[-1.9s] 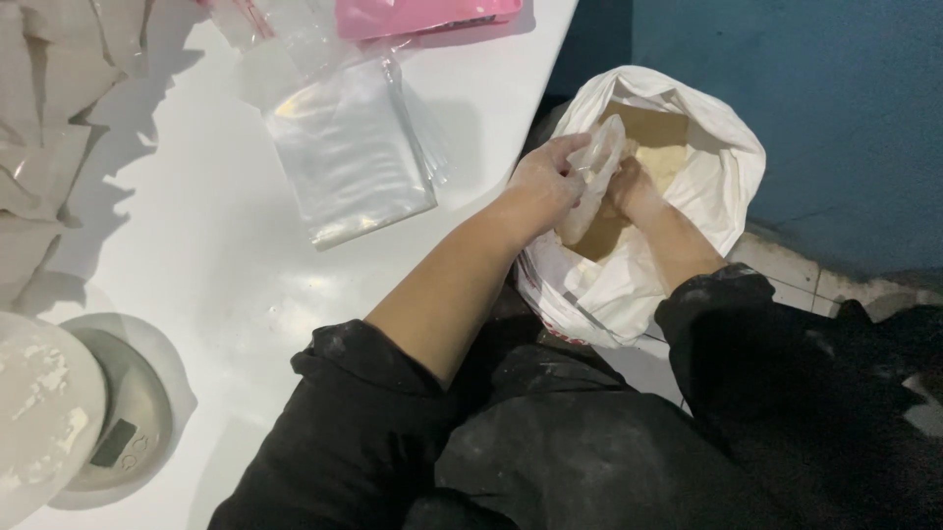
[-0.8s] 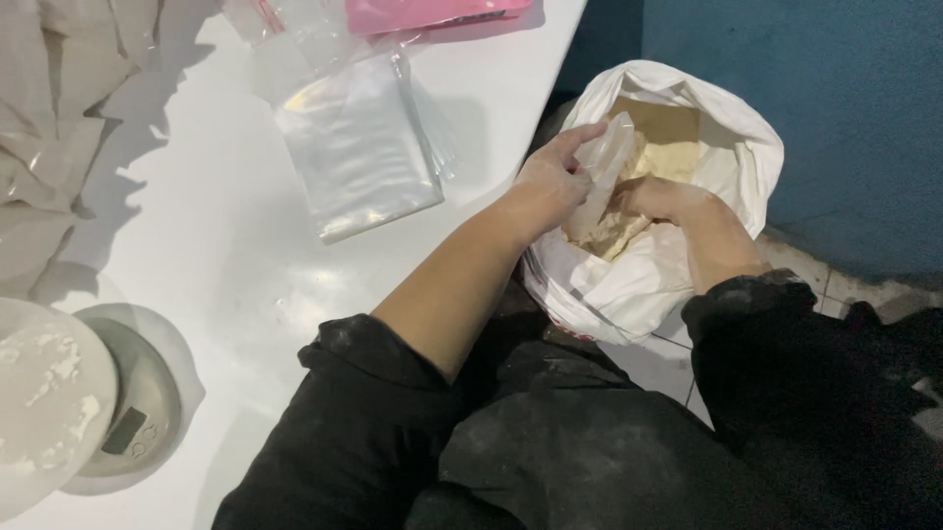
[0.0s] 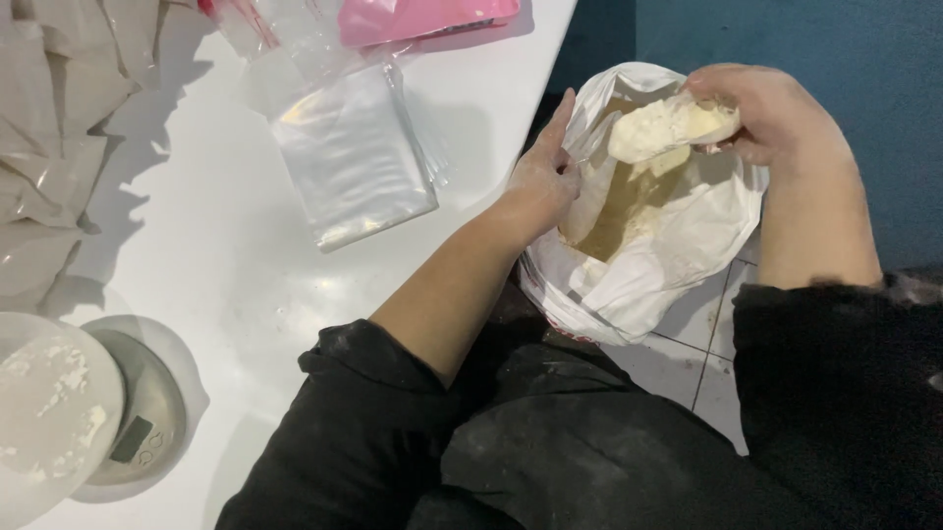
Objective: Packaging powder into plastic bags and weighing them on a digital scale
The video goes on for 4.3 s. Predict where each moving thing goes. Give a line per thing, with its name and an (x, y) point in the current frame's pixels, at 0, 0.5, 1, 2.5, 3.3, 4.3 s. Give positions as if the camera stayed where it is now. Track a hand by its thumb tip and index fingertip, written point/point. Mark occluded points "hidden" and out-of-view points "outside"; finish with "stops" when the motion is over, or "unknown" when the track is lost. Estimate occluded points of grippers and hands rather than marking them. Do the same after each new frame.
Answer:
clear plastic powder bag: (591, 177) (594, 190) (598, 183) (593, 204) (642, 168) (684, 174)
small powder scoop: (672, 127) (625, 147) (623, 134) hidden hidden hidden
left hand: (570, 165)/(569, 94) (576, 171)/(572, 93) (572, 174)/(566, 96) (592, 165)/(578, 82) (641, 230)/(625, 151) (643, 242)/(628, 177)
right hand: (692, 88)/(686, 87) (644, 113)/(645, 135) (629, 105)/(647, 88) (615, 191)/(608, 198) (692, 103)/(655, 141) (813, 65)/(758, 144)

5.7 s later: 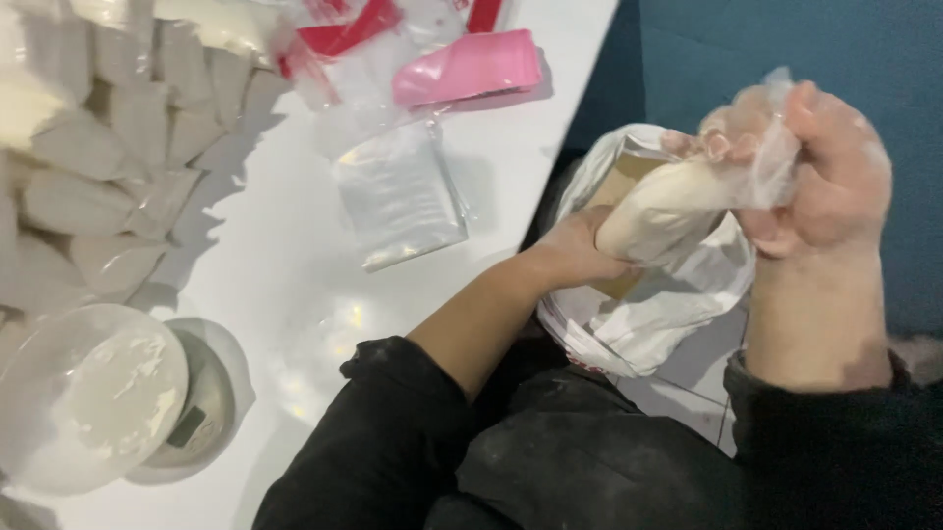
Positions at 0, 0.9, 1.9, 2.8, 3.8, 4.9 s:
clear plastic powder bag: (685, 199) (258, 479) outside outside outside outside
left hand: (639, 272)/(628, 223) outside/(246, 427) outside outside outside outside

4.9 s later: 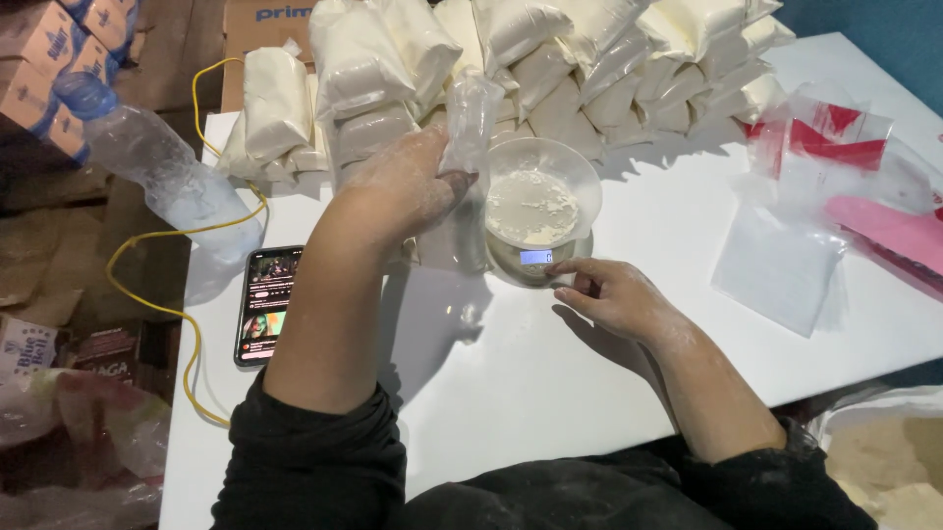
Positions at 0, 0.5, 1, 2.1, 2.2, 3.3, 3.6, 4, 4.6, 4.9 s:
clear plastic powder bag: (458, 191) (459, 190) (461, 195) (559, 148) (556, 148) (540, 153) (540, 153) (540, 153) (540, 153) (535, 140)
left hand: (459, 177)/(450, 147) (456, 174)/(448, 153) (455, 129)/(455, 148) (566, 48)/(565, 56) (559, 63)/(557, 69) (519, 112)/(495, 2) (502, 115)/outside (522, 129)/(515, 7) (525, 101)/(494, 10) (522, 94)/(520, 73)
right hand: (557, 294)/(555, 275) (556, 293)/(556, 275) (556, 294)/(557, 273) (560, 299)/(554, 278) (560, 299)/(551, 274) (564, 293)/(551, 278) (582, 266)/(590, 285) (572, 272)/(581, 289) (589, 229)/(595, 233) (553, 81)/(545, 73)

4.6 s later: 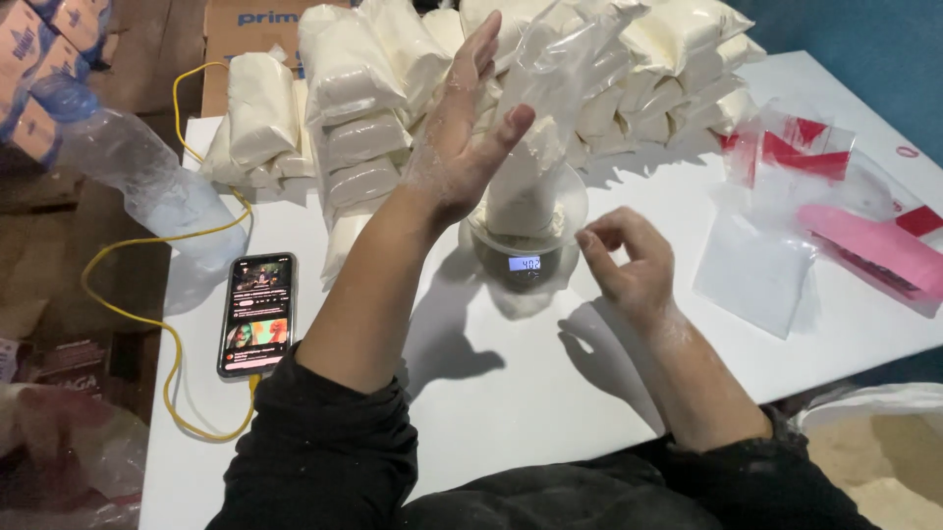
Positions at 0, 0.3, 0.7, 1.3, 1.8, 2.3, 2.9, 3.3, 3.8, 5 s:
clear plastic powder bag: (530, 159) (531, 147) (537, 138) (572, 230) (567, 237) (566, 233) (596, 205) (602, 204) (591, 211) (582, 201)
left hand: (527, 110)/(494, 20) (520, 102)/(516, 82) (509, 95)/(529, 81) (576, 169)/(571, 184) (538, 195)/(526, 203) (541, 183)/(523, 191) (555, 177)/(586, 162) (584, 176)/(567, 178) (554, 169)/(575, 164) (574, 164)/(533, 197)
right hand: (583, 234)/(588, 238) (549, 91)/(540, 82) (590, 28)/(561, 47) (603, 174)/(596, 164) (610, 162)/(595, 168) (592, 195)/(582, 191) (629, 153)/(611, 137) (647, 149)/(650, 151) (640, 161)/(650, 164) (642, 175)/(644, 174)

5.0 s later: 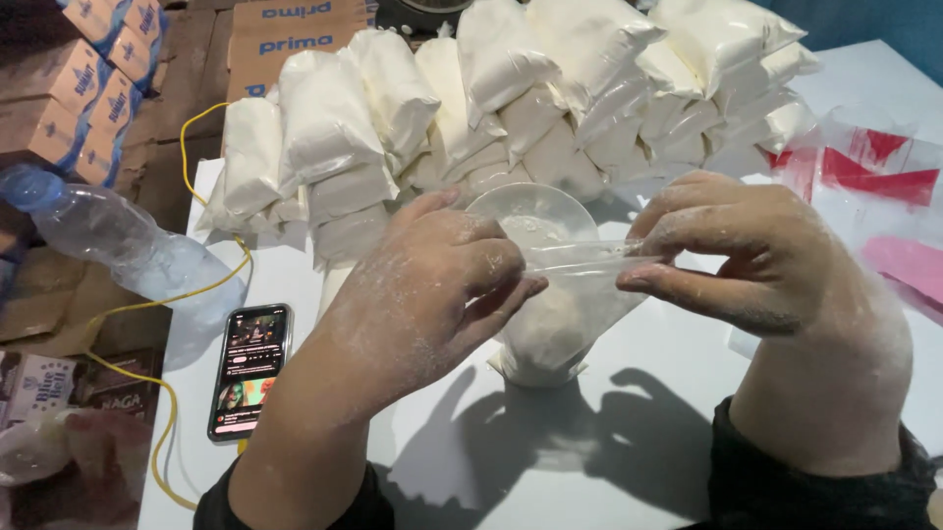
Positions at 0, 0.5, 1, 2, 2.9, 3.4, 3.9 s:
clear plastic powder bag: (557, 312) (555, 319) (562, 307) (558, 311) (539, 337) (544, 348) (551, 340)
left hand: (538, 282)/(496, 310) (527, 289)/(479, 304) (546, 265)/(493, 290) (541, 264)/(490, 290) (521, 343)/(467, 254) (559, 385)/(555, 351) (567, 353)/(559, 340)
right hand: (630, 285)/(635, 277) (622, 305)/(648, 296) (638, 265)/(663, 274) (610, 291)/(630, 250) (563, 300)/(518, 281) (508, 380)/(487, 319) (514, 349)/(500, 293)

